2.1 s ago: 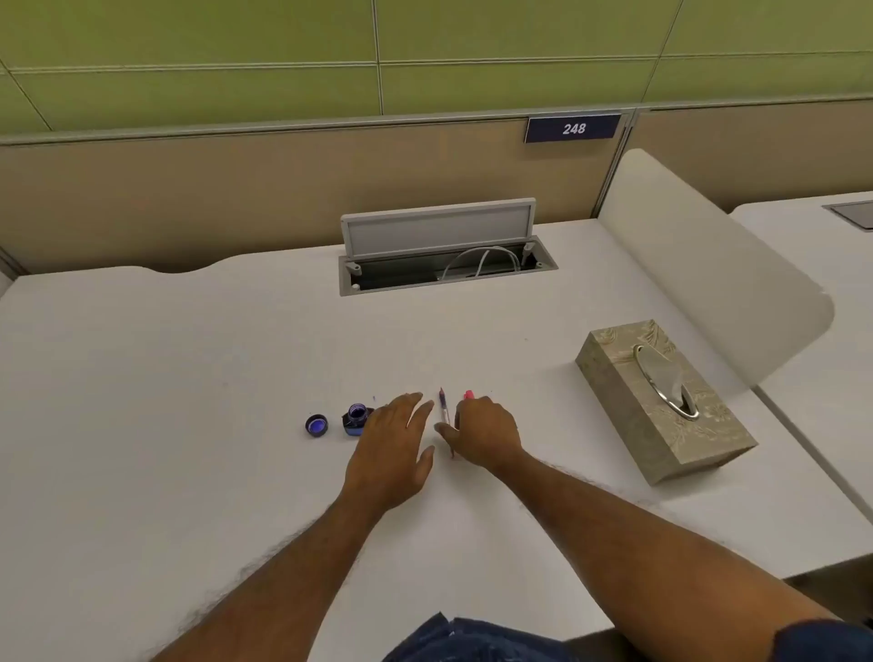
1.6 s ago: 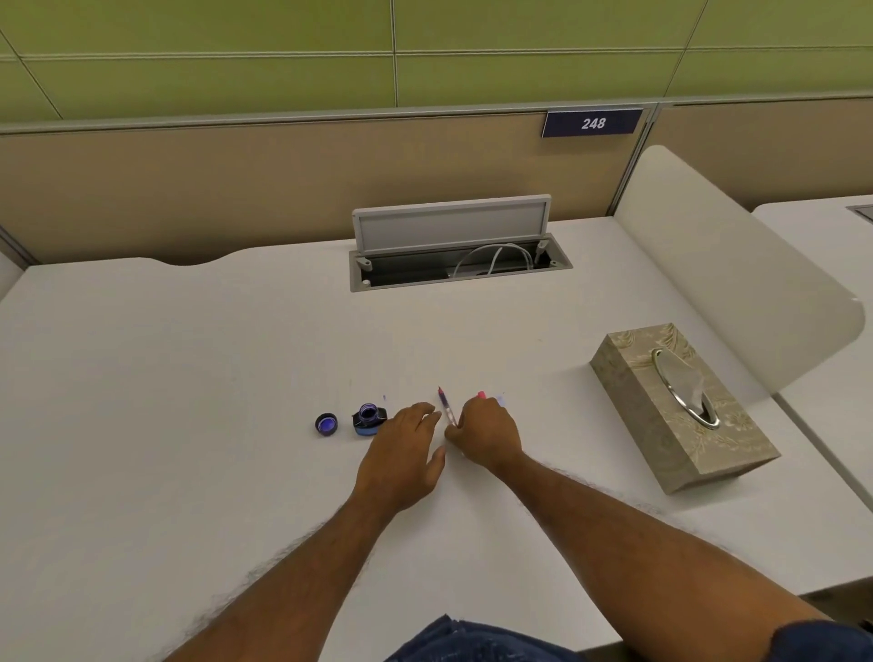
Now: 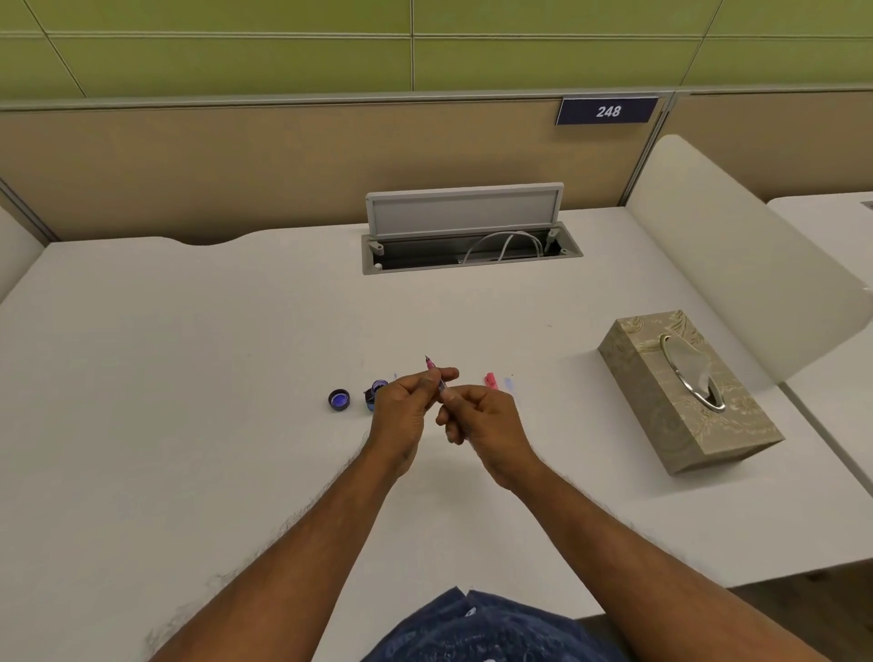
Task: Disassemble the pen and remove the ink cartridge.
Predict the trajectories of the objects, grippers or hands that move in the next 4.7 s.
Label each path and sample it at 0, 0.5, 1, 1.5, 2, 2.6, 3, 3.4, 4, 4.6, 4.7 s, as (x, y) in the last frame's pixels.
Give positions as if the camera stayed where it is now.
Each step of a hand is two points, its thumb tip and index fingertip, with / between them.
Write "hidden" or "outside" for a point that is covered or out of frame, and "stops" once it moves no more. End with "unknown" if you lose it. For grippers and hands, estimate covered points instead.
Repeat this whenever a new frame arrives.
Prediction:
pen nib section with red-ended ink cartridge: (439, 381) (444, 382) (444, 379) (446, 374) (443, 374) (440, 373) (439, 372) (427, 369) (424, 376) (413, 375) (412, 373)
silver pen barrel: (469, 431) (475, 435) (473, 433) (469, 420) (468, 420) (460, 406) (455, 389) (464, 407) (474, 408) (463, 389) (462, 386)
left hand: (434, 372)/(457, 373) (433, 364)/(453, 361) (432, 364)/(453, 360) (436, 359)/(459, 355) (431, 360)/(451, 355) (436, 353)/(443, 358) (432, 347)/(437, 354) (409, 342)/(415, 347) (411, 349)/(420, 357) (399, 349)/(410, 358) (398, 347)/(408, 356)
right hand: (442, 391)/(437, 404) (447, 388)/(444, 398) (443, 381)/(431, 391) (449, 372)/(432, 388) (455, 375)/(433, 386) (452, 377)/(435, 390) (445, 389)/(449, 389) (456, 409)/(460, 406) (473, 411)/(478, 416) (462, 383)/(476, 397) (461, 382)/(475, 399)

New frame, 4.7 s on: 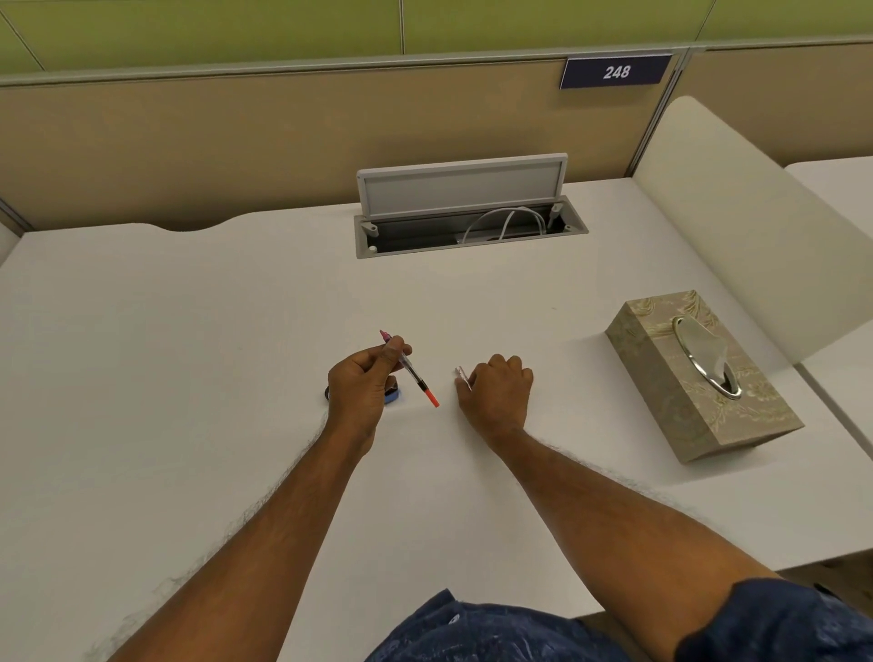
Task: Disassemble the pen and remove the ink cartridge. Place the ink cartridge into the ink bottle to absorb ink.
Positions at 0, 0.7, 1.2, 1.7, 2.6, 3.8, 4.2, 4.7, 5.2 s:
pen nib section with red-ended ink cartridge: (411, 369) (414, 367) (416, 377) (413, 383) (401, 371) (383, 338) (383, 340) (379, 348) (378, 361)
left hand: (394, 341)/(406, 350) (398, 338)/(410, 348) (402, 353)/(417, 361) (399, 368)/(410, 375) (390, 361)/(396, 357) (382, 351)/(388, 352) (389, 354)/(385, 355) (382, 364)/(383, 359) (383, 374)/(384, 368)
right hand: (462, 372)/(478, 389) (461, 379)/(481, 393) (427, 378)/(413, 399) (421, 393)/(413, 407) (415, 365)/(423, 369) (382, 313)/(388, 326) (380, 315)/(384, 328) (376, 327)/(378, 335) (375, 341)/(375, 344)

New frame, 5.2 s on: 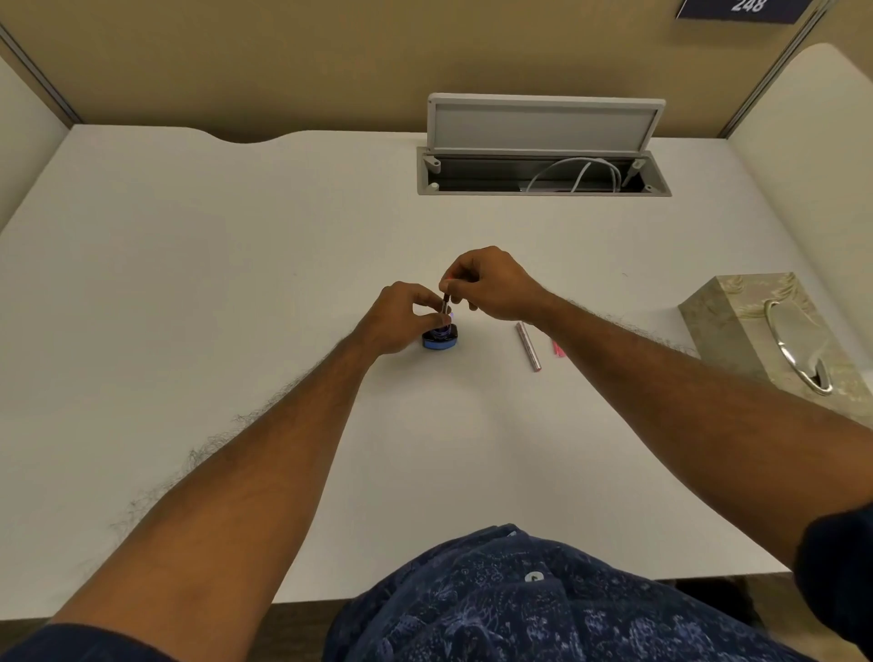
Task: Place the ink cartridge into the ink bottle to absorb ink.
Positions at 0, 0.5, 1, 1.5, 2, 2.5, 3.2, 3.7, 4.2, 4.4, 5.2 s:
left hand: (447, 320)/(448, 313) (448, 319)/(448, 308) (446, 319)/(444, 307) (445, 315)/(444, 306) (443, 313)/(444, 307) (444, 311)/(447, 304) (443, 312)/(445, 305) (441, 312)/(443, 306) (441, 311)/(443, 305) (444, 310)/(442, 304) (441, 303)/(443, 299)

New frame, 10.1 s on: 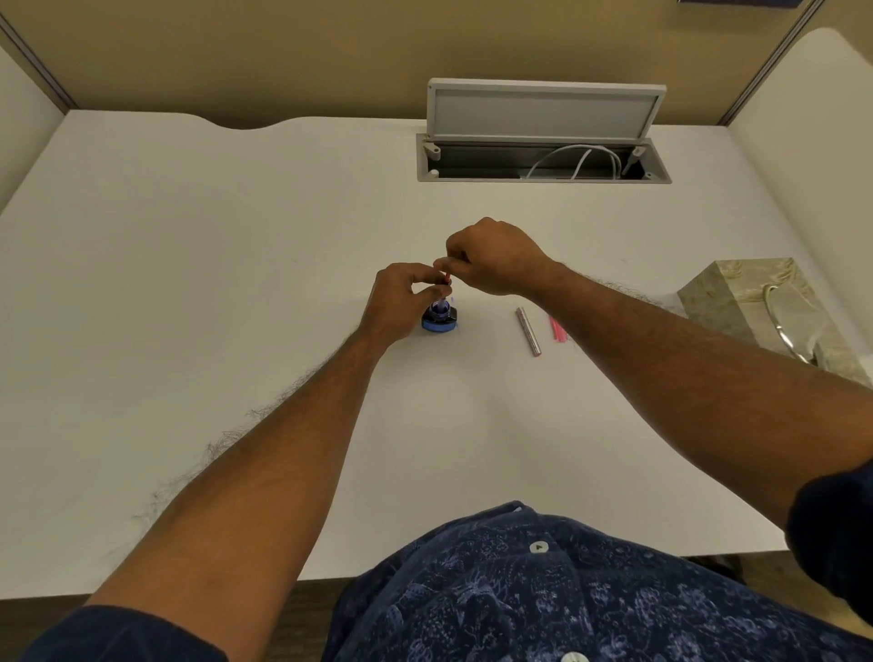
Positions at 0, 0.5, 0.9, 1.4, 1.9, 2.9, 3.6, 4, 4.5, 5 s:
pen nib section with red-ended ink cartridge: (443, 292) (444, 291) (445, 293) (443, 291) (443, 291) (455, 283) (463, 285) (464, 285) (464, 285) (472, 290)
left hand: (443, 288)/(446, 284) (443, 287)/(444, 283) (444, 290)/(446, 287) (442, 287)/(445, 282) (442, 286)/(445, 281) (430, 269)/(438, 277) (420, 264)/(430, 280) stops
right hand: (439, 256)/(459, 267) (450, 259)/(446, 260) (442, 258)/(456, 264) (449, 261)/(446, 262) (445, 259)/(446, 261) (462, 263)/(462, 269) (481, 264)/(480, 271) (481, 265)/(480, 272) (480, 266)/(480, 272) (496, 275)/(490, 284)

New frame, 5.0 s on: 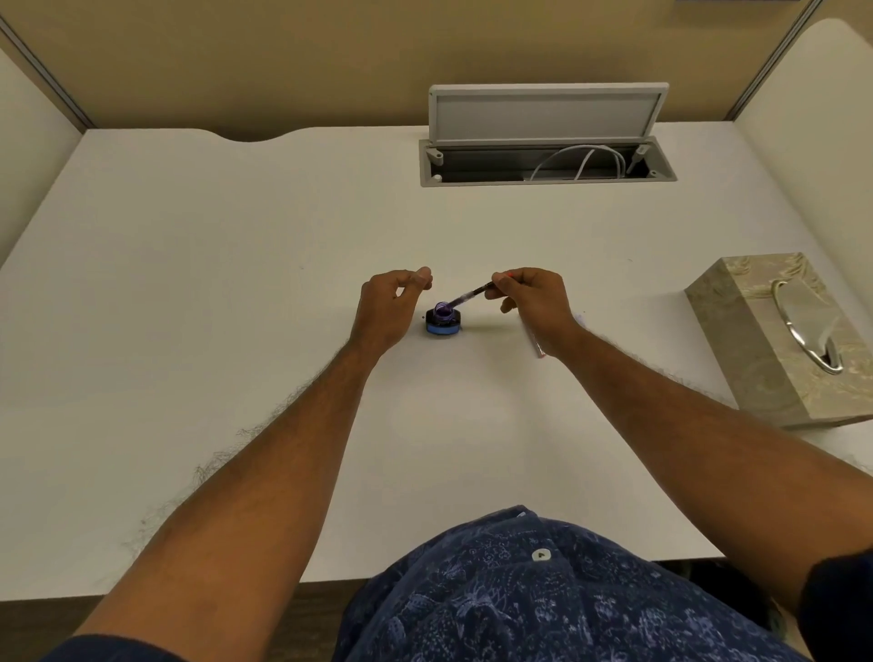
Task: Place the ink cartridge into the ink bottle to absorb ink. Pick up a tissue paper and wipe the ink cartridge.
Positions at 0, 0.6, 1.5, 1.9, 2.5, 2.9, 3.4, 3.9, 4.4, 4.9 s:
pen nib section with red-ended ink cartridge: (475, 292) (497, 277) (508, 292) (527, 298) (590, 324) (646, 334) (663, 337) (648, 327) (619, 327) (557, 324)
white tissue paper: (809, 318) (809, 318) (809, 318) (809, 318) (809, 318) (809, 318) (806, 310) (833, 278) (662, 313) (566, 285)
left hand: (422, 270)/(432, 287) (449, 290)/(438, 285) (502, 283)/(506, 285) (524, 288)/(525, 288) (592, 315)/(594, 317) (650, 328)/(648, 328) (668, 330)/(663, 329) (654, 321)/(650, 321) (617, 318)/(619, 320) (556, 314)/(565, 314)
right hand: (498, 277)/(492, 286) (520, 281)/(515, 284) (517, 313)/(508, 314) (545, 313)/(531, 314) (675, 316)/(669, 315) (789, 317)/(783, 318) (824, 317)/(829, 320) (872, 289)/(862, 303) (685, 324)/(689, 318) (594, 298)/(586, 289)

